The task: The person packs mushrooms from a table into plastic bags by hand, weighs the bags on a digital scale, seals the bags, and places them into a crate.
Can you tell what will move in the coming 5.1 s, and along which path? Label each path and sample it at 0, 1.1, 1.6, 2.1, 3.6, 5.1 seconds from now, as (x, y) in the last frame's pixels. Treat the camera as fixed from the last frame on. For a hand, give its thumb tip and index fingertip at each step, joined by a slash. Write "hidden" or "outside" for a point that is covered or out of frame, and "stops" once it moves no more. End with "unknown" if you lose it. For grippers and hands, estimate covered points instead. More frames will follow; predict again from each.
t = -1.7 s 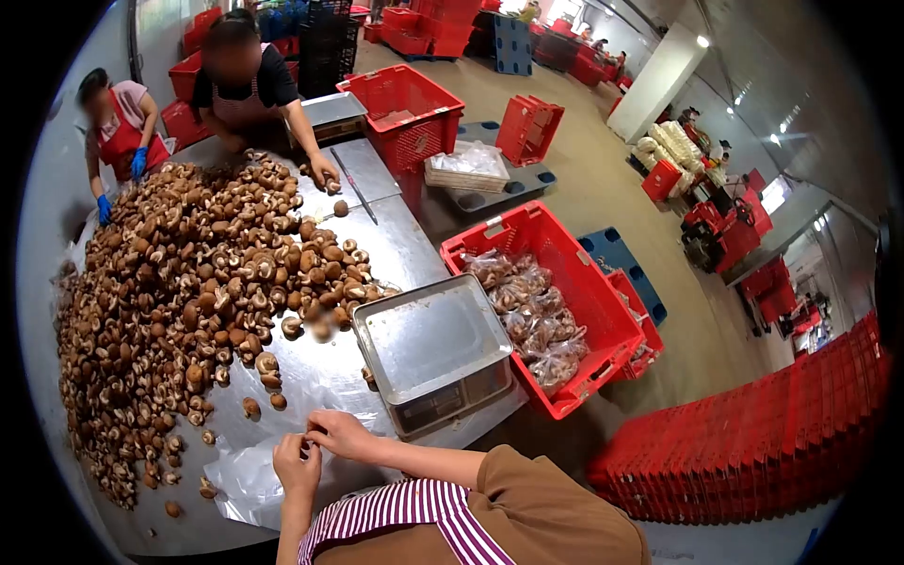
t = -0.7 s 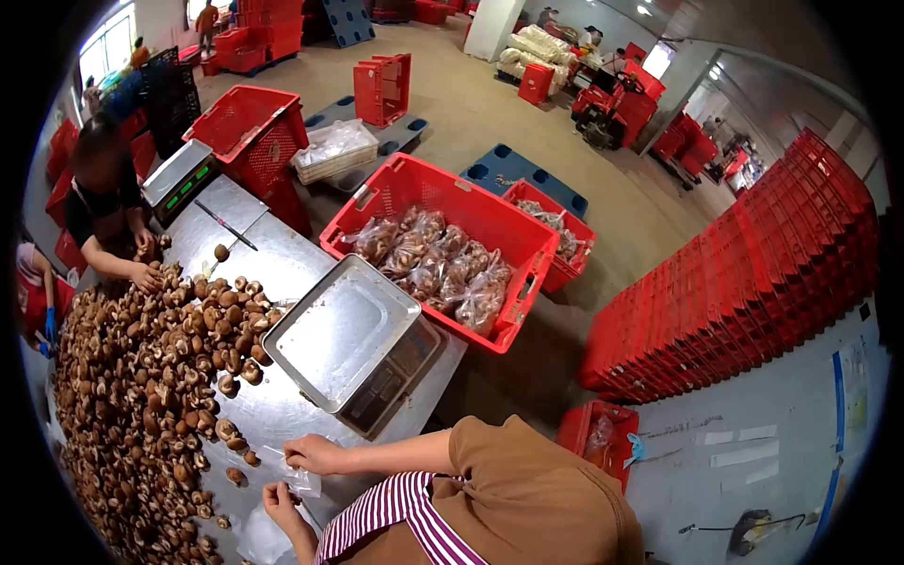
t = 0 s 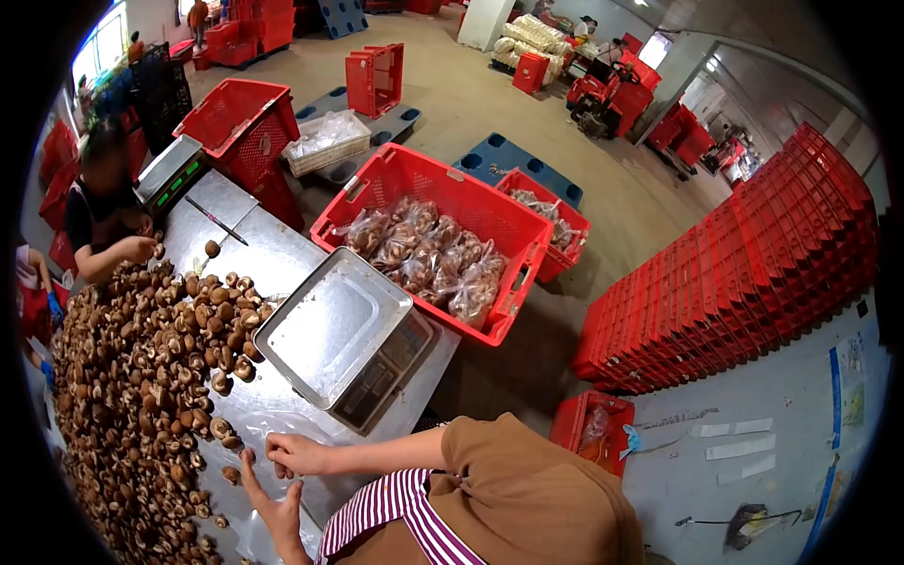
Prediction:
clear plastic bag: (280, 449) (274, 433) (234, 408) (229, 411) (169, 390) (285, 452)
left hand: (288, 480)/(245, 454) (246, 455)/(244, 450) (204, 407)/(202, 409) (194, 406)/(201, 414) (150, 412)/(154, 408) (264, 465)/(268, 460)
right hand: (270, 452)/(273, 456) (260, 387)/(257, 388) (269, 403)/(263, 390) (258, 386)/(251, 378) (155, 362)/(155, 351) (187, 407)/(180, 382)

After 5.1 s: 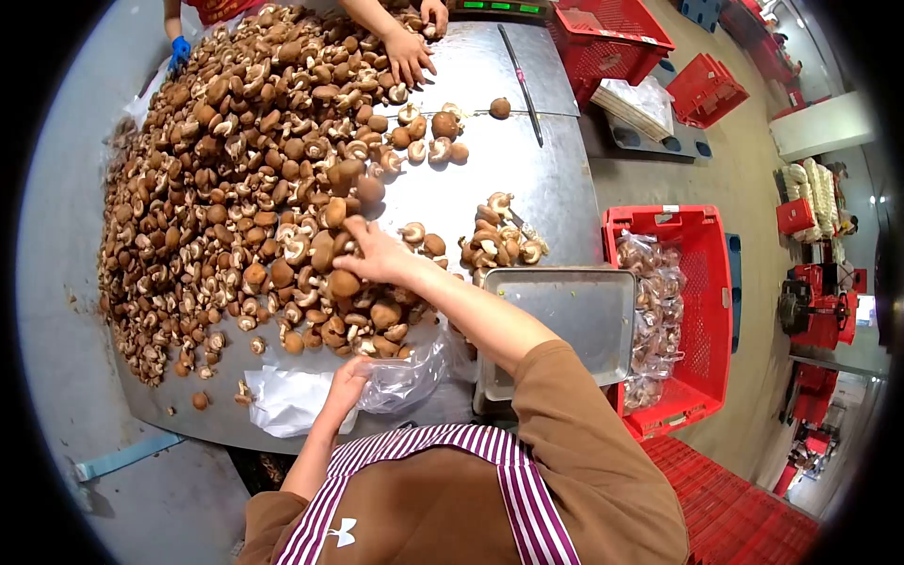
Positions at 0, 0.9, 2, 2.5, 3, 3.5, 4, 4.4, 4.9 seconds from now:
round brown mushroom: (500, 107) (500, 107) (472, 152) (460, 182) (460, 182) (460, 182) hidden hidden hidden
left hand: (370, 370)/(377, 367) (362, 385)/(368, 379) (362, 385)/(370, 378) (362, 384)/(369, 376) (361, 387)/(368, 373) (361, 382)/(368, 371) (358, 381)/(364, 372) (365, 368)/(369, 362) (363, 355)/(367, 351)
right hand: (341, 260)/(352, 217) (443, 242)/(461, 208) (478, 97)/(483, 104) (480, 105)/(484, 104) (433, 96)/(440, 98) (325, 202)/(331, 181) (436, 169)/(447, 163) (378, 243)/(383, 206) (372, 253)/(370, 216)

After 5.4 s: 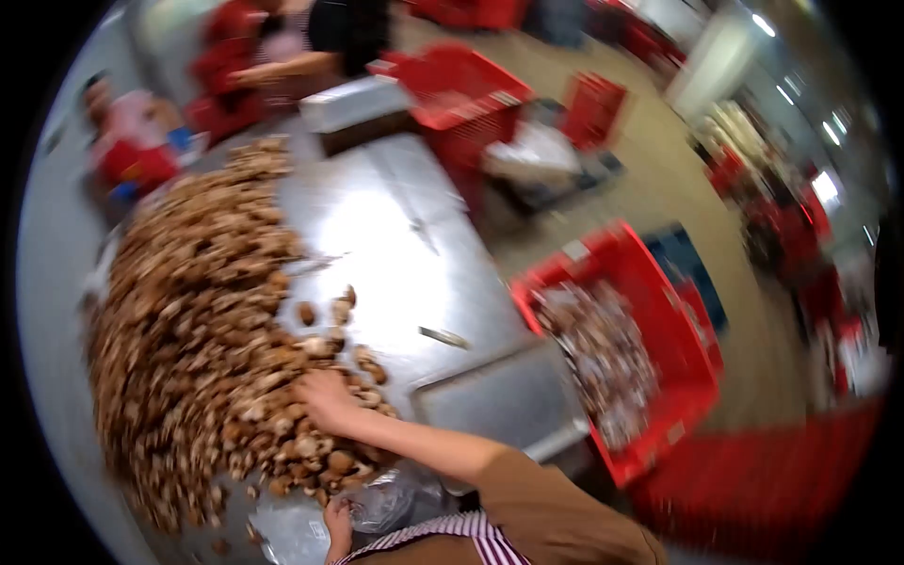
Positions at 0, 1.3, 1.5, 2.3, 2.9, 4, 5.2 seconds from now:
clear plastic bag: (387, 500) (352, 561) (356, 551) (413, 541) (401, 523) (323, 467) (360, 514)
bunch of brown mushrooms: hidden (328, 507) (328, 507) (328, 507) (328, 507) (284, 473) (342, 533)
left hand: (344, 499)/(346, 495) (319, 564)/(324, 558) outside/(317, 560) (351, 545)/(362, 549) (362, 527)/(371, 521) (267, 465)/(280, 459) (335, 522)/(332, 509)
right hand: (311, 406)/(307, 397) (363, 536)/(341, 532) (392, 510)/(369, 505) (467, 490)/(446, 490) (425, 483)/(415, 488) (306, 414)/(328, 410) (375, 492)/(369, 480)

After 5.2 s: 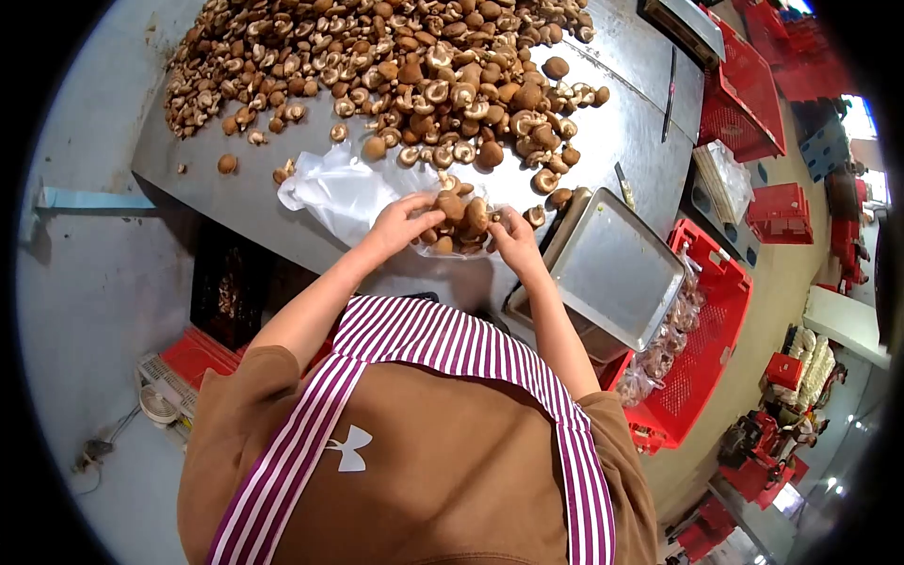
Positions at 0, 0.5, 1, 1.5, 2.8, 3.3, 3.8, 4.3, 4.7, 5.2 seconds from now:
clear plastic bag: (458, 229) (456, 231) (459, 240) (465, 248) (641, 305) (641, 305) (644, 298) (655, 294) (656, 289) (686, 308)
bunch of brown mushrooms: (459, 222) (454, 234) (465, 245) (468, 257) (639, 308) (639, 308) (641, 301) (655, 288) (653, 286) (683, 305)
left hand: (437, 212)/(437, 201) (394, 216)/(406, 208) (382, 219)/(392, 212) (392, 237)/(390, 210) (601, 282)/(618, 236) (610, 290)/(622, 260) (637, 300)/(637, 287) (650, 237)/(647, 244) (624, 249)/(618, 256) (664, 270)/(663, 276)
right hand: (492, 224)/(490, 212) (532, 228)/(519, 215) (537, 235)/(529, 235) (548, 234)/(540, 233) (660, 336)/(677, 328) (647, 333)/(671, 322) (635, 310)/(646, 304) (695, 321)/(690, 315) (681, 322)/(673, 317) (705, 317)/(701, 300)

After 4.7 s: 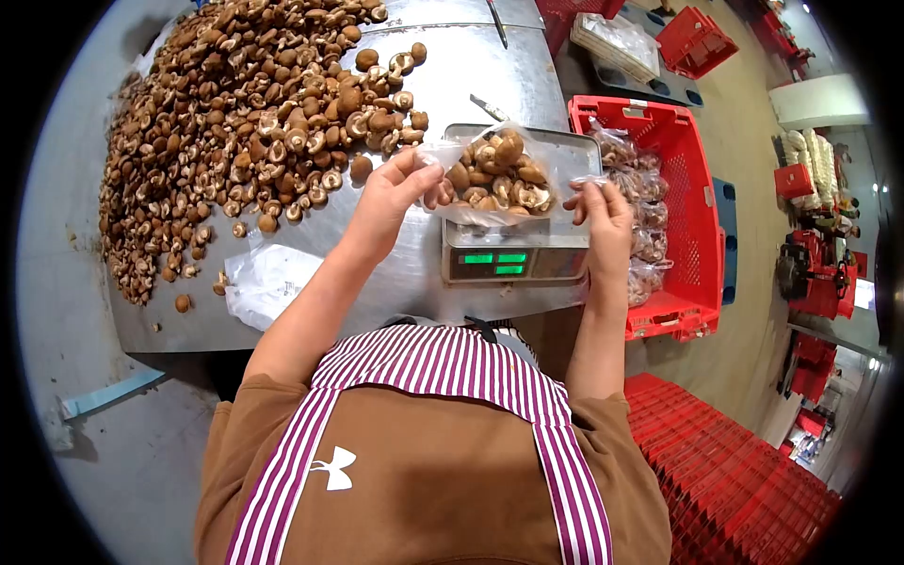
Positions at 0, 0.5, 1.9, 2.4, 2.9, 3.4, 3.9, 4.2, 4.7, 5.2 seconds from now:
clear plastic bag: (499, 177) (529, 172) (494, 196) (513, 208) (494, 196) (582, 191) (668, 262) (634, 267) hidden hidden
bunch of brown mushrooms: (497, 177) (528, 171) (493, 200) (512, 214) (493, 198) (576, 194) (669, 266) (636, 269) hidden hidden
left hand: (431, 167)/(438, 176) (472, 155)/(484, 160) (459, 144)/(451, 150) (498, 159)/(503, 170) (420, 133)/(425, 130) (643, 264)/(651, 243) (560, 232)/(562, 226) (496, 243)/(497, 234) (277, 294)/(274, 289) (266, 303)/(265, 297)
right hand: (581, 190)/(571, 191) (591, 165)/(572, 152) (522, 237)/(528, 236) (545, 177)/(521, 170) (529, 238)/(533, 228) (583, 201)/(585, 176) (686, 252)/(680, 243) (661, 256)/(659, 245) (608, 174)/(600, 162) (303, 284)/(294, 276)

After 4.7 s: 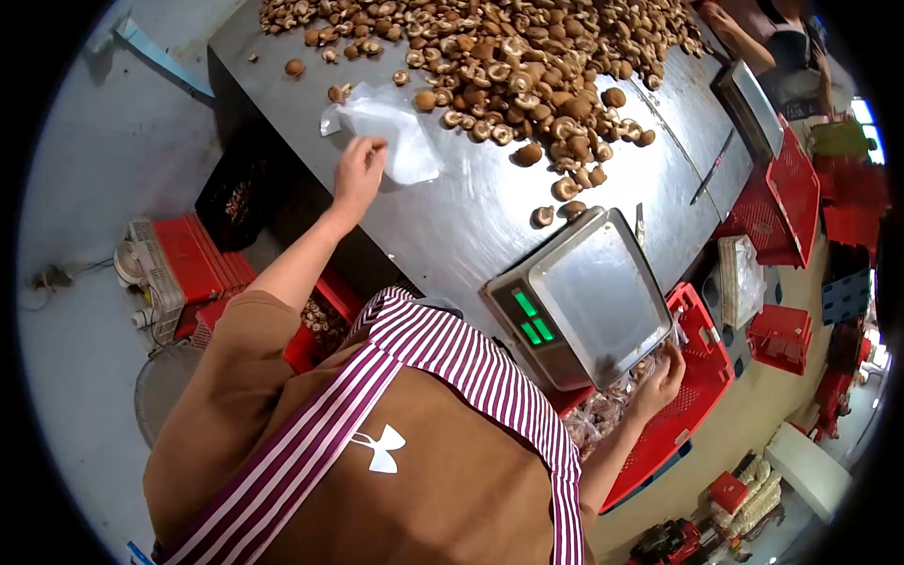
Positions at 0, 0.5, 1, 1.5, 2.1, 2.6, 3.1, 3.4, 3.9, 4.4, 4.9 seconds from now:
clear plastic bag: (388, 137) (370, 136) (374, 143) (387, 147) (416, 183) (424, 185) (432, 185) (445, 180) (454, 181) (477, 183) (462, 159)
left hand: (384, 153)/(386, 147) (358, 146)/(362, 142) (359, 120)/(368, 110) (387, 130)/(392, 121) (414, 157)/(411, 160) (440, 177)/(425, 174) (431, 169)/(419, 170) (409, 156)/(395, 156) (442, 166)/(454, 156) (424, 137)/(421, 144) (410, 112)/(430, 120)
right hand: (666, 358)/(670, 346) (402, 170)/(404, 157) (410, 174)/(412, 172) (417, 202)/(418, 199) (439, 222)/(440, 217) (444, 189)/(450, 188) (455, 187)/(453, 192) (534, 194)/(528, 197) (496, 208)/(507, 198) (569, 218)/(559, 208) (538, 184)/(522, 175)

